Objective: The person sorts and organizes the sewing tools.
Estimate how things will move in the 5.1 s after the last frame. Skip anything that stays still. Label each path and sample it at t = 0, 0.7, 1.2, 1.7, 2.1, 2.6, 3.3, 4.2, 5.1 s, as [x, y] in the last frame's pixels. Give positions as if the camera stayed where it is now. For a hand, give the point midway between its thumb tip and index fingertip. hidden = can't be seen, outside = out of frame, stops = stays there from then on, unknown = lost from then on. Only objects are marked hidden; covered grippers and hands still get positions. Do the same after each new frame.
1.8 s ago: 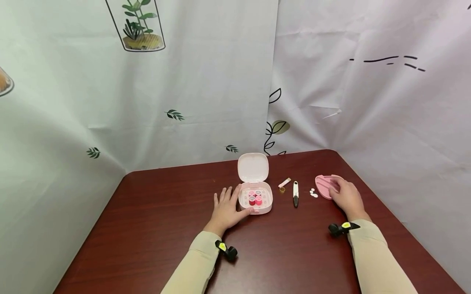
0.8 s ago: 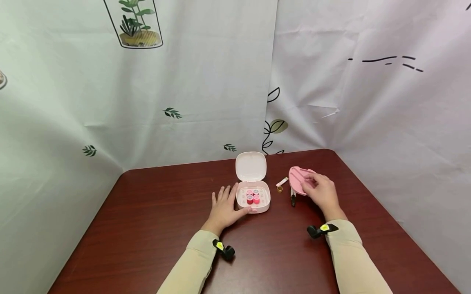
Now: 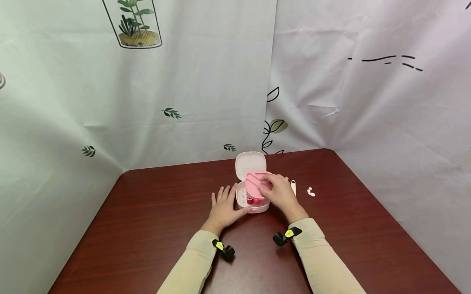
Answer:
pink divided tray: [258, 185] [248, 194] [248, 196] [247, 195] [251, 194] stops
white and black thread snips: [294, 188] [294, 188] [294, 188] [294, 188] [292, 187] [291, 187] [277, 179] [250, 190] [248, 191]
right hand: [258, 185] [247, 193] [247, 194] [247, 191] [282, 181] [291, 192] [275, 183] [250, 195] [246, 197]

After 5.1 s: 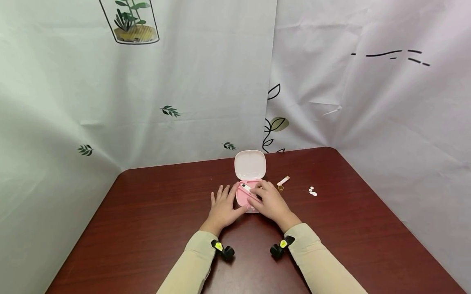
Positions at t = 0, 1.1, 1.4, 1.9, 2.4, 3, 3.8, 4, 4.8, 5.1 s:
pale pink needle tube: [283, 180] [285, 179] [284, 178] [283, 175] [264, 175] [253, 184] [252, 184] [256, 186] stops
right hand: [246, 197] [283, 178] [284, 180] [281, 174] [261, 176] [250, 187] [252, 183] [265, 176] [279, 191] [279, 189]

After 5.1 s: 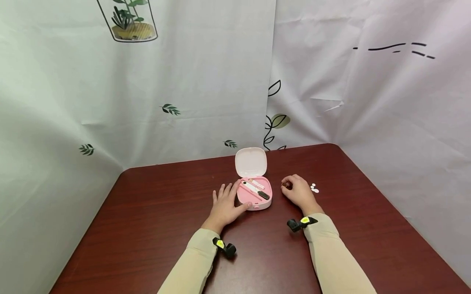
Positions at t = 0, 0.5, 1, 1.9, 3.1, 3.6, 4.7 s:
gold thimble ring: [283, 185] [273, 174] [264, 179] [259, 180] stops
small white needle threader: [316, 190] [316, 190] [316, 190] [316, 190] hidden [315, 190] [309, 181]
right hand: [281, 187] [269, 176] [260, 184] [257, 182] [297, 173] [315, 192] [310, 183]

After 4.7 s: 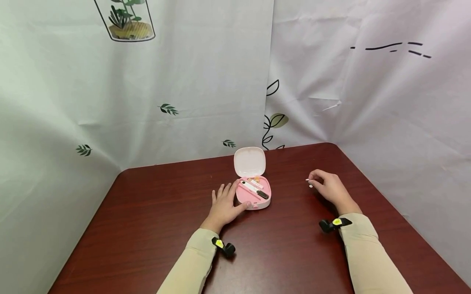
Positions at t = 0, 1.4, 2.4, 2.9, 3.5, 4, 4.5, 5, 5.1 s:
small white needle threader: [308, 180] [247, 183] [242, 195] [240, 189] stops
right hand: [309, 183] [247, 184] [244, 196] [244, 193] stops

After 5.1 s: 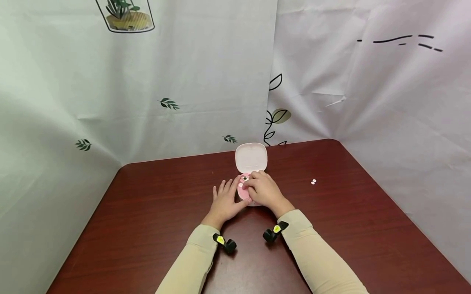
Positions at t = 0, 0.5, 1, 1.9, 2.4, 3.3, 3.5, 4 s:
small white button: [313, 183] [313, 183] [313, 183] [313, 183] [312, 180] [311, 176] [299, 174] [256, 178]
right hand: [244, 189] [247, 183] [249, 185] [253, 185] [309, 174] [311, 176] [296, 174] [254, 180]

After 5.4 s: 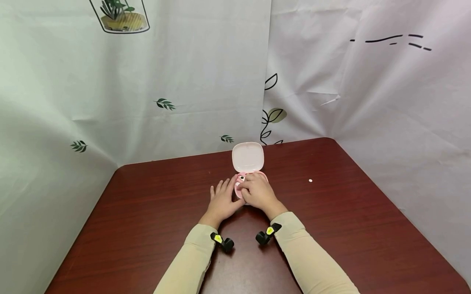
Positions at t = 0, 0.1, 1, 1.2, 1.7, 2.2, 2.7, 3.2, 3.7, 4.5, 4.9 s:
small white button: [311, 180] [311, 180] [311, 180] [310, 180] [310, 180] [302, 178] [279, 176] [262, 175] [252, 178] [242, 191] [241, 191]
right hand: [238, 190] [238, 190] [282, 170] [301, 172] [309, 181] [301, 179] [277, 176] [262, 179] [250, 181] [239, 192] [238, 193]

